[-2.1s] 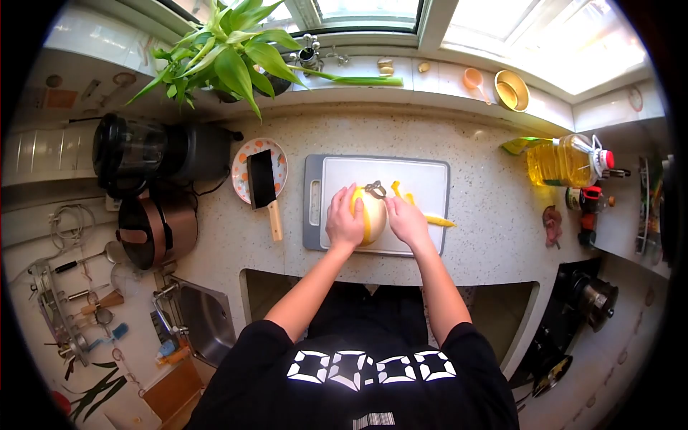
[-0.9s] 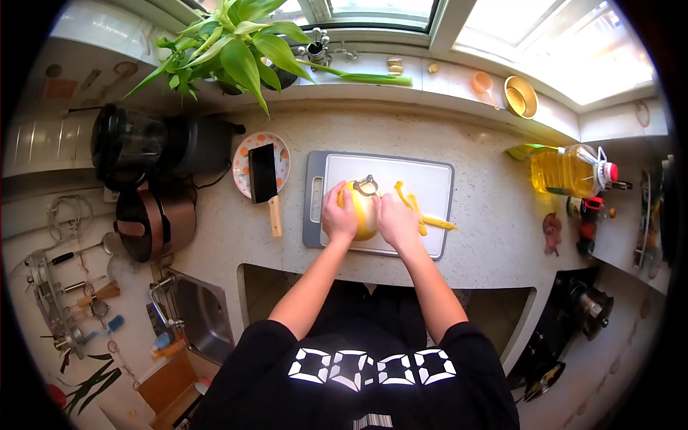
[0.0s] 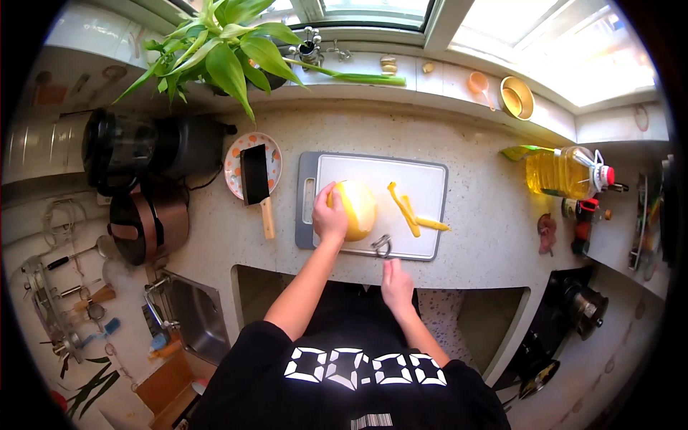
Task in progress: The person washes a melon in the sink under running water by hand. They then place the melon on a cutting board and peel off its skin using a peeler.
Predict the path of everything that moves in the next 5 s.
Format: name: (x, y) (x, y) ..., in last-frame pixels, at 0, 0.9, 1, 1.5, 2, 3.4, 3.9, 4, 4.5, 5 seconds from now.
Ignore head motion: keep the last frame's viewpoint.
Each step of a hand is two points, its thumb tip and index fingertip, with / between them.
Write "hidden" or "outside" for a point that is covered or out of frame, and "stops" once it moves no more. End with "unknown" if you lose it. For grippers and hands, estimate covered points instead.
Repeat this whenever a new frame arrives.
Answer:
yellow melon: (354, 210) (345, 213) (346, 214) (346, 215) (342, 212) (344, 209) (344, 208) (342, 207) (338, 210) (341, 214)
metal peeler: (383, 248) (404, 196) (385, 191) (354, 189) (363, 203) (364, 239) (363, 241) (355, 250) (371, 191) (399, 196)
yellow melon peel strip: hidden hidden hidden hidden (349, 189) (358, 208) (359, 208) (357, 208) (348, 205) (385, 217)
left hand: (334, 191)/(334, 185) (333, 198)/(329, 186) (337, 199)/(332, 185) (336, 205)/(326, 186) (329, 201)/(324, 185) (325, 193)/(323, 182) (326, 192)/(322, 181) (322, 190)/(319, 181) (316, 198)/(316, 186) (329, 203)/(324, 187)
right hand: (382, 258)/(389, 265) (400, 212)/(406, 208) (393, 204)/(391, 209) (365, 196)/(372, 208) (369, 215)/(374, 224) (364, 252)/(368, 259) (360, 255)/(364, 261) (360, 260)/(364, 265) (359, 211)/(365, 208) (395, 211)/(396, 213)

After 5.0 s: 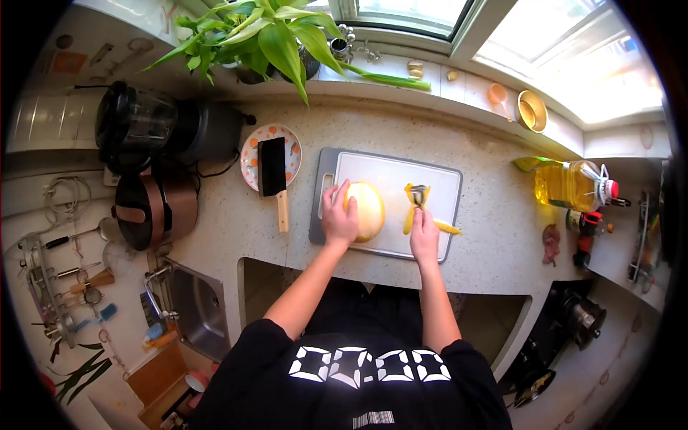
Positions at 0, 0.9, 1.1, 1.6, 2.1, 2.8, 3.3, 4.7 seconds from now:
metal peeler: (418, 197) (386, 199) (386, 208) (384, 233) (406, 230) (408, 196) (417, 189) (382, 235)
yellow melon peel strip: (412, 213) (425, 206) stops
pale melon peel strip: hidden hidden hidden hidden hidden hidden (400, 212) (422, 216)
left hand: (350, 198)/(345, 183) (358, 193)/(352, 182) (357, 192)/(351, 181) (351, 190)/(346, 182) (336, 190)/(335, 185) (350, 191)/(347, 181) (356, 191)/(353, 180) (342, 189)/(340, 184)
right hand: (414, 211)/(413, 214) (392, 209)/(395, 220) (390, 221)/(395, 232) (382, 248)/(387, 256) (393, 244)/(397, 247) (395, 213)/(401, 207) (409, 201)/(417, 199) (380, 249)/(387, 256)

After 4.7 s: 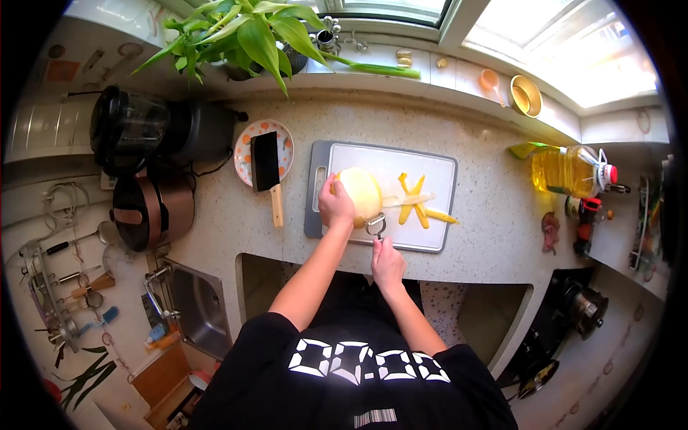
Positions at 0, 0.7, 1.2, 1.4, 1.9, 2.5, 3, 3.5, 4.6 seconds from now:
yellow melon: (357, 197) (354, 196) (351, 197) (352, 197) (349, 197) (351, 201) (346, 208) (349, 206) (347, 196)
metal peeler: (376, 226) (401, 203) (391, 179) (388, 186) (396, 184) (423, 176) (357, 180) (365, 187) (368, 216)
left hand: (334, 181)/(333, 176) (326, 184)/(328, 179) (326, 182)/(328, 177) (325, 183)/(328, 177) (321, 182)/(326, 176) (347, 191)/(334, 174) (346, 204)/(332, 184) (349, 201)/(338, 184) (333, 179)/(325, 175)
right hand: (375, 240)/(383, 247) (383, 222)/(393, 218) (376, 198)/(380, 195) (373, 204)/(380, 194) (373, 204)/(375, 202) (414, 190)/(420, 196) (370, 183)/(374, 196) (374, 198)/(373, 208) (366, 230)/(371, 239)

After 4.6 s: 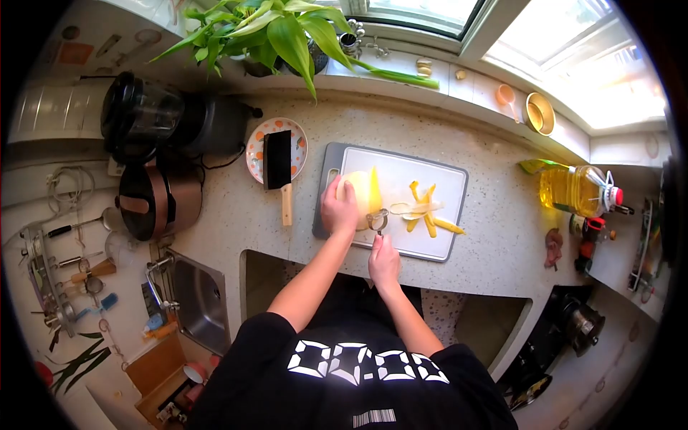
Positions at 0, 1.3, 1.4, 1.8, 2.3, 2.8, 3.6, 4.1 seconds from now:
metal peeler: (378, 221) (415, 176) (422, 184) (387, 172) (382, 187) (383, 223) (404, 244) (409, 218)
yellow melon peel strip: (374, 190) (399, 195) (407, 205) (411, 207) (418, 211) stops
left hand: (346, 183)/(338, 178) (354, 180)/(349, 168) (356, 182)/(353, 168) (362, 190)/(364, 171) (361, 193)/(362, 175) (349, 184)/(353, 169) stops
right hand: (376, 235)/(380, 244) (398, 190)/(401, 192) (407, 197)/(414, 198) (397, 186)/(402, 194) (388, 201)/(396, 210) (383, 237)/(392, 244) (401, 256)/(406, 261) (409, 230)/(401, 237)

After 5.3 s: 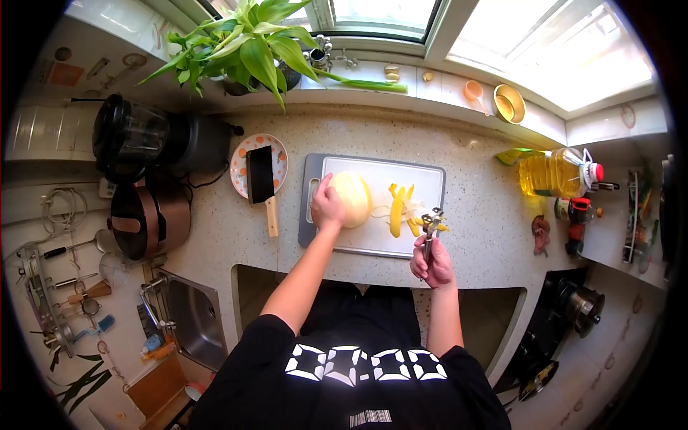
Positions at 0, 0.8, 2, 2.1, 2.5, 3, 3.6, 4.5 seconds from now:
metal peeler: (432, 225) (415, 229) (353, 179) (352, 180) (354, 179) (358, 184) (362, 187) (370, 203)
left hand: (326, 187)/(330, 175) (358, 195)/(352, 173) (348, 200)/(326, 180) (349, 204)/(325, 184) (348, 203)/(328, 185) (347, 205)/(330, 187) (349, 204)/(333, 186) (345, 197)/(330, 181)
right hand: (435, 235)/(415, 243) (418, 242)/(418, 247) (366, 184)/(371, 191) (366, 184)/(371, 192) (365, 187)/(372, 196) (366, 194)/(373, 204) (369, 199)/(375, 207) (372, 217)/(377, 224)

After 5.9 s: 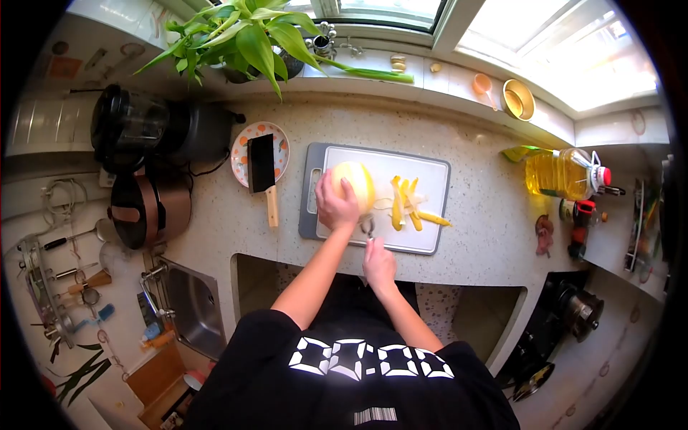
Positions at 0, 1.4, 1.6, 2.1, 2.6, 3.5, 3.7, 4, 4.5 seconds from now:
metal peeler: (368, 226) (403, 180) (361, 165) (359, 176) (373, 202) (378, 171) (394, 183) (383, 169) (422, 188)
yellow melon peel strip: (369, 188) (397, 197) (398, 198) stops
left hand: (343, 178)/(328, 170) (347, 189)/(336, 168) (342, 190)/(333, 170) (345, 195)/(336, 174) (337, 184)/(332, 167) (330, 184)/(326, 169) stops
right hand: (367, 242)/(373, 248) (402, 195)/(404, 197) (375, 175)/(377, 183) (371, 187)/(378, 196) (380, 215)/(386, 224) (367, 188)/(370, 184) (382, 198)/(385, 201) (373, 189)/(376, 190) (411, 202)/(419, 198)

